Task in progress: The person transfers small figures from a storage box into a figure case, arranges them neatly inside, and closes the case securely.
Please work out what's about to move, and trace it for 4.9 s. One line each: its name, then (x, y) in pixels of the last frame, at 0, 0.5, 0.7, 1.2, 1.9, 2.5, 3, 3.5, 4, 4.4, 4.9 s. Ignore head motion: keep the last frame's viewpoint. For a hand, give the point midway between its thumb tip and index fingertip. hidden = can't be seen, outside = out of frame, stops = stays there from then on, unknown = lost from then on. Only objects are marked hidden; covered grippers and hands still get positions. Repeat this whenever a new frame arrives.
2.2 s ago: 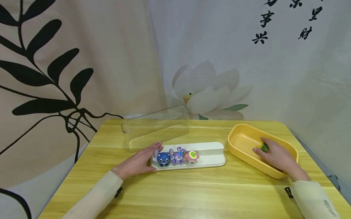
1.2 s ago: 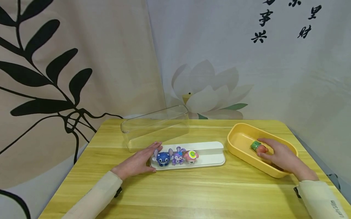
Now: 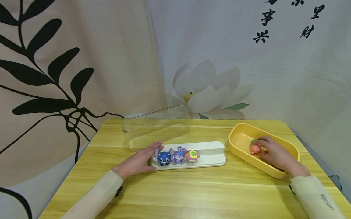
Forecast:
pink figure in green outfit: (255, 148) (254, 149) (254, 149) (253, 149) (257, 145) (254, 142) (244, 143) (224, 148) (213, 150) (208, 153) (206, 155)
right hand: (252, 149) (249, 148) (247, 149) (246, 149) (252, 146) (250, 144) (238, 145) (219, 148) (207, 150) (202, 152) (201, 154)

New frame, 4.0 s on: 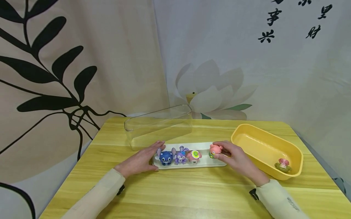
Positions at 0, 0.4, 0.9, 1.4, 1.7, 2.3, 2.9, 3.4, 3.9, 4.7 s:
pink figure in green outfit: (215, 151) (210, 153) (209, 156) stops
right hand: (210, 150) (204, 152) (204, 155) (204, 154) (203, 155) (203, 155) (204, 154) stops

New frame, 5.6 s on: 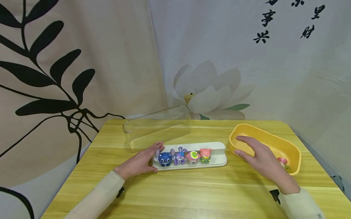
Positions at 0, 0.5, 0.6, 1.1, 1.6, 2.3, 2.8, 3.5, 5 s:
olive-haired doll in pink dress: (284, 164) (284, 164) (284, 164) (284, 164) (284, 164) (279, 166) (275, 164) (269, 161) (259, 156)
right hand: (232, 145) (254, 142) (257, 142) (267, 144) (272, 145) (268, 150) (263, 151) (261, 149) (256, 153)

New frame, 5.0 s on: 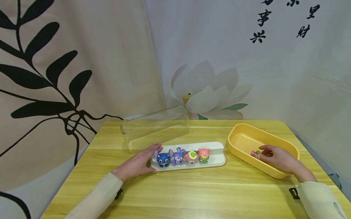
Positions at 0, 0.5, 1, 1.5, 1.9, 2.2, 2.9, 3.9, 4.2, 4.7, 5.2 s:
olive-haired doll in pink dress: (257, 155) (258, 155) (258, 147) (251, 144) (245, 143) (240, 143) (223, 150) (216, 155) stops
right hand: (255, 153) (256, 155) (256, 147) (249, 143) (243, 142) (238, 142) (220, 149) (213, 154) (212, 155) stops

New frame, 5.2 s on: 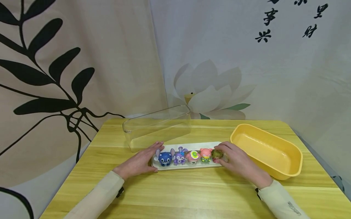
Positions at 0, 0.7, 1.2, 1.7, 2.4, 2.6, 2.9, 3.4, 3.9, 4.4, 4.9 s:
clear plastic case cover: (157, 127) (157, 127) (157, 127) (157, 127) (158, 128) (158, 128) (157, 125) (163, 121) (174, 122) (181, 124) (187, 128)
left hand: (159, 158) (155, 158) (139, 147) (126, 127) (129, 127) (130, 127) (127, 126) (129, 123) (136, 123) (141, 120) (146, 122)
right hand: (212, 154) (220, 146) (219, 145) (218, 144) (216, 142) (216, 140) (213, 136) (208, 131) (209, 118) (212, 120) (218, 123)

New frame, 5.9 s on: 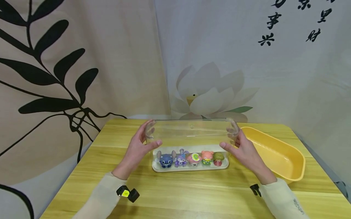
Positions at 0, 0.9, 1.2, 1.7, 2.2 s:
clear plastic case cover: (191, 139) (191, 145) (191, 147) (191, 148) (191, 150)
left hand: (154, 130) (155, 134) stops
right hand: (222, 132) (222, 136) (220, 138) (220, 139) (220, 142)

